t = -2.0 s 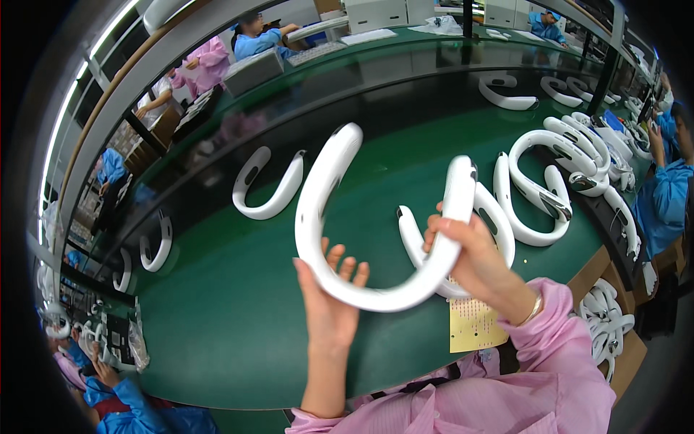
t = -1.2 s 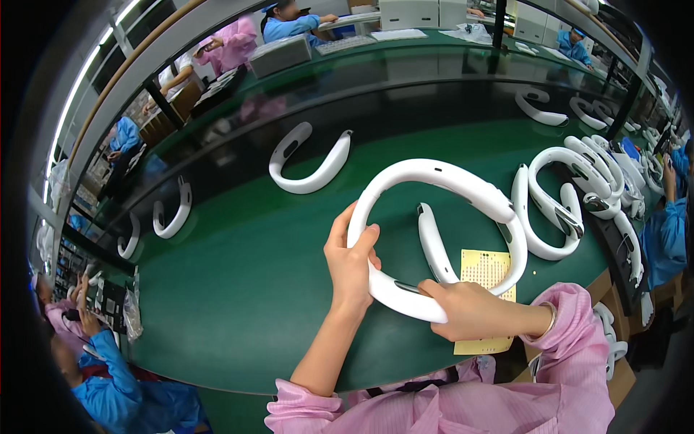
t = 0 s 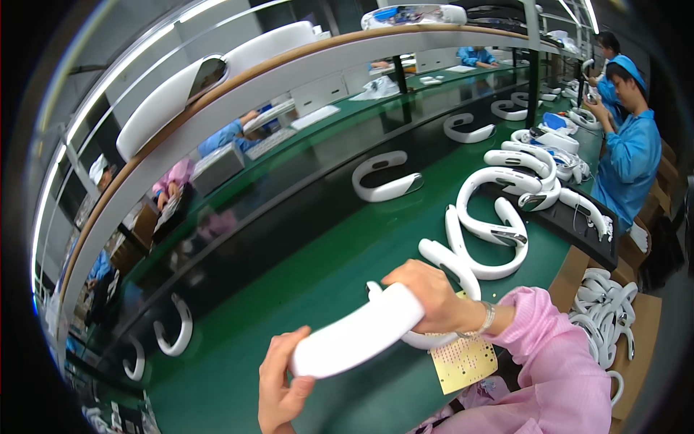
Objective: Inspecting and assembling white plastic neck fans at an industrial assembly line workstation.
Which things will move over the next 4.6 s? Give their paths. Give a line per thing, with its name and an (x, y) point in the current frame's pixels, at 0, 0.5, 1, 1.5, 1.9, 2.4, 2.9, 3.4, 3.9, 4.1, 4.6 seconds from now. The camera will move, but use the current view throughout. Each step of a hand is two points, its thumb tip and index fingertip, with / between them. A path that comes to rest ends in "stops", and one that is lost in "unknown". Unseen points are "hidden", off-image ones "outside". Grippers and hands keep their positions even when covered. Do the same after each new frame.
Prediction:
white U-shaped neck fan: (352, 336) (324, 354) (322, 339) (333, 330) (341, 329) (320, 334) (343, 328) (375, 364) (361, 380) (350, 359) (275, 305)
left hand: (329, 366)/(318, 320) (325, 403)/(350, 361) (324, 367)/(358, 345) (341, 367)/(374, 344) (346, 382)/(377, 356) (331, 343)/(333, 331) (345, 348)/(357, 335) (348, 408)/(321, 363) (283, 336)/(320, 335) (285, 324)/(315, 318) (310, 312)/(301, 291)
right hand: (405, 303)/(402, 273) (419, 346)/(412, 338) (413, 339)/(406, 338) (410, 336)/(401, 335) (411, 339)/(400, 334) (428, 364)/(399, 326) (395, 367)/(361, 345) (435, 316)/(429, 287) (395, 289)/(394, 286) (381, 287)/(386, 275) (392, 307)/(375, 326)

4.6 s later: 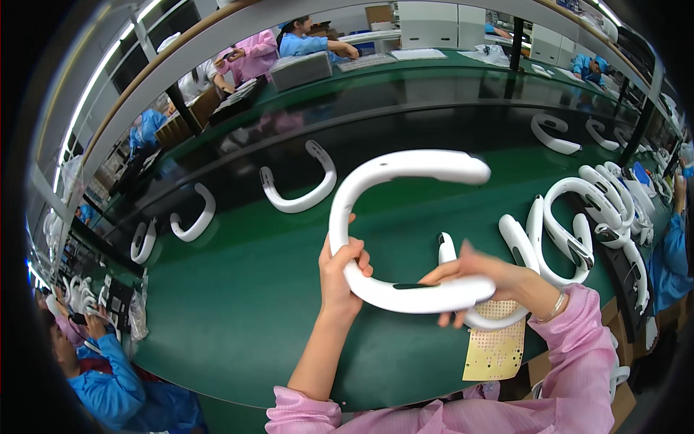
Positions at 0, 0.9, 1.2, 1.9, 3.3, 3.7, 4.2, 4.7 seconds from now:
white U-shaped neck fan: (339, 226) (557, 125) stops
white U-shaped neck fan: (292, 206) (318, 199) (379, 218) (364, 306) (452, 266) (395, 284) (468, 281) (492, 353)
left hand: (362, 245)/(356, 218) (326, 206)/(317, 195) (309, 247)/(327, 232) (327, 355)/(358, 309) (382, 357)/(422, 328) (341, 308)/(361, 299) (356, 314)/(384, 298) (361, 371)/(354, 313)
right hand: (460, 271)/(427, 285) (461, 177)/(448, 157) (464, 249)/(470, 177) (478, 299)/(464, 284) (469, 299)/(449, 289) (487, 351)/(471, 298) (472, 345)/(461, 329) (511, 294)/(509, 259)

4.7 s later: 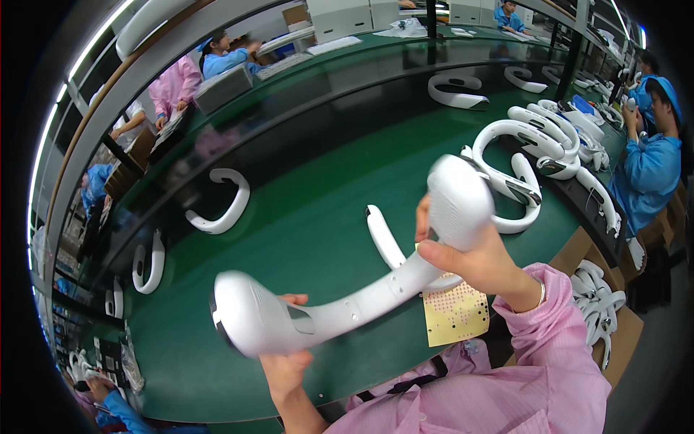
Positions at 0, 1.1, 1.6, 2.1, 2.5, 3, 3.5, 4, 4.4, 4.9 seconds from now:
white U-shaped neck fan: (369, 304) (245, 265) (269, 224) (352, 111) stops
white U-shaped neck fan: (216, 228) (216, 228) (216, 228) (269, 189) (265, 94) (224, 277) (229, 279) (255, 264) (302, 242) (266, 276)
left hand: (297, 352)/(288, 300) (282, 273)/(276, 263) (294, 227)/(283, 212) (273, 206)/(264, 191) (196, 243)/(247, 229) (264, 343)/(286, 312) (286, 327)/(317, 285) (312, 340)/(331, 296) (284, 350)/(310, 309) (305, 295)/(307, 278)
right hand: (426, 244)/(420, 210) (391, 301)/(376, 306) (394, 290)/(380, 270) (384, 158)/(368, 144) (379, 237)/(374, 186) (413, 295)/(396, 282) (391, 302)/(374, 283) (388, 301)/(372, 280) (405, 294)/(395, 266) (401, 350)/(364, 291)

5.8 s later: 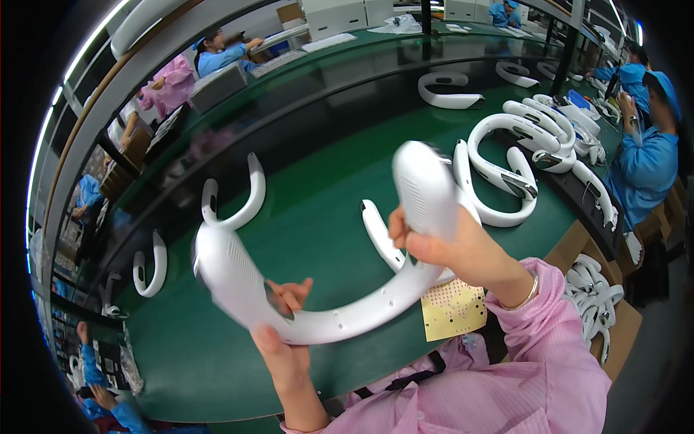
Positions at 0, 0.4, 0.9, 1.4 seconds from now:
white U-shaped neck fan: (352, 320) (349, 333) (327, 123) (249, 222)
left hand: (255, 322)/(282, 286) (255, 262)/(297, 268) (259, 207)/(247, 191) (269, 207)/(257, 172)
right hand: (407, 240)/(399, 211) (387, 216)/(388, 214) (384, 107)/(385, 113) (453, 125)/(410, 137)

